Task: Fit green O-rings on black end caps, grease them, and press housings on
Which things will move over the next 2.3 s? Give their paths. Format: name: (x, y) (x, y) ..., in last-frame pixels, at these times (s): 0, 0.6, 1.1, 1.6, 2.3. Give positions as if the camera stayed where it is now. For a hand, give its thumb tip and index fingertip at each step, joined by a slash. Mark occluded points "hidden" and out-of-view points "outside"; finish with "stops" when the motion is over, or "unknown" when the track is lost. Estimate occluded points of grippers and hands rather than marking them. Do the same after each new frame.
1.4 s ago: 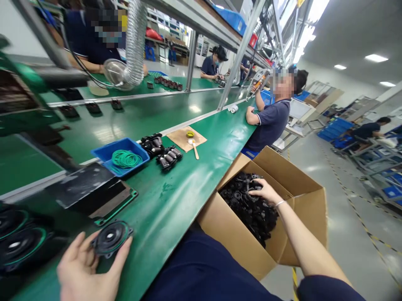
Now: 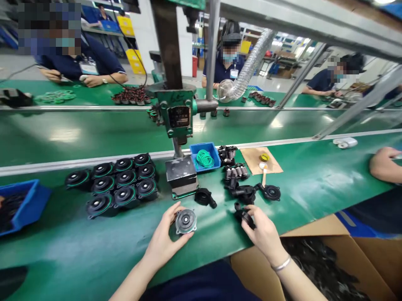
black motor body with green O-ring: (185, 222) (185, 231) (190, 233) (180, 240) (180, 240)
black plastic pump housing: (245, 217) (213, 228) (218, 216) (186, 232) (185, 232)
left hand: (189, 229)/(180, 203) (192, 245)/(182, 212) (195, 247)/(186, 220) stops
right hand: (246, 216)/(248, 215) (221, 232)/(216, 224) (216, 220)/(218, 215) (186, 240)/(187, 231) (186, 240)/(186, 231)

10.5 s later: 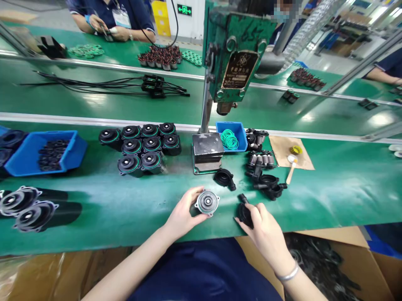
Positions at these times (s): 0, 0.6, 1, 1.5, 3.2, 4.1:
black motor body with green O-ring: (207, 202) (209, 208) (200, 211) (201, 211) (208, 138) (202, 162)
black plastic pump housing: (246, 212) (243, 204) (208, 206) (206, 207) (217, 128) (216, 157)
press lever with red knob: (286, 25) hidden hidden hidden outside (286, 30)
left hand: (209, 215)/(204, 189) (211, 220)/(207, 195) (211, 221)/(207, 196) (212, 223)/(206, 195) (219, 144)/(213, 120) (210, 172)/(211, 148)
right hand: (240, 219)/(248, 205) (241, 207)/(245, 201) (203, 213)/(212, 205) (203, 212)/(210, 204) unknown

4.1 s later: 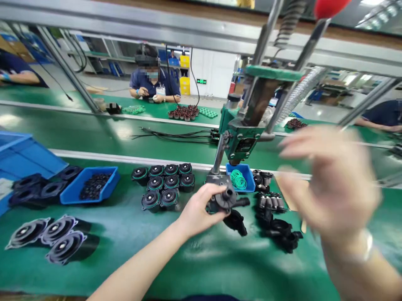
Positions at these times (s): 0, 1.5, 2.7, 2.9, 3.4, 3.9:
black motor body with green O-ring: (217, 202) (219, 247) (221, 247) (219, 245) (211, 251) (210, 252)
black plastic pump housing: (228, 198) (246, 266) (244, 266) (243, 238) (219, 244) (218, 245)
left hand: (223, 212)/(225, 190) (217, 266)/(217, 246) (213, 261)/(216, 256) (222, 271)/(215, 226) (224, 267)/(217, 231) (223, 267)/(217, 231)
right hand: (269, 180)/(267, 151) (242, 271)/(242, 265) (245, 270)/(240, 262) (241, 248)/(239, 238) (218, 248)/(216, 237) (218, 252)/(216, 239)

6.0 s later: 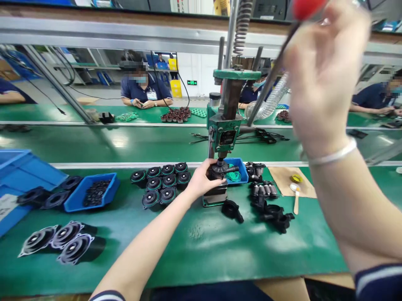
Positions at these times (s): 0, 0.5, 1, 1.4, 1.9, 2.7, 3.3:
black motor body with green O-ring: (168, 196) (168, 196) (169, 195) (181, 213) (216, 226) (207, 228) (205, 225)
black plastic pump housing: (231, 210) (231, 210) (231, 210) (230, 213) (235, 221) (215, 220) (213, 219)
press lever with red knob: (273, 69) (256, 100) stops
left hand: (224, 183)/(218, 165) (215, 229)/(202, 197) (174, 198)/(173, 181) (184, 218)/(184, 195) (219, 241)/(211, 208) (219, 237)/(213, 212) (219, 237)/(212, 212)

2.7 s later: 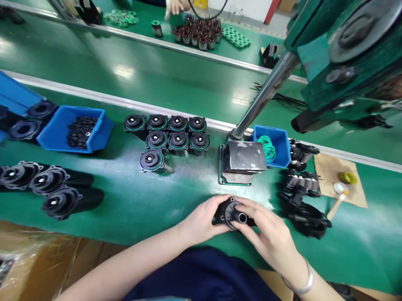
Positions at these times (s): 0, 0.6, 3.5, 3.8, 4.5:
black motor body with green O-ring: (222, 214) (221, 213) hidden hidden outside
black motor body with green O-ring: (153, 161) (153, 161) (153, 161) (153, 161) (230, 205)
black plastic pump housing: (237, 215) (236, 214) hidden hidden outside
black plastic pump housing: (310, 221) (310, 221) (310, 221) (310, 221) (314, 231)
left hand: (234, 228)/(232, 197) (235, 229)/(232, 198) (246, 235)/(243, 199) (167, 167)/(118, 141) (232, 218)/(232, 190)

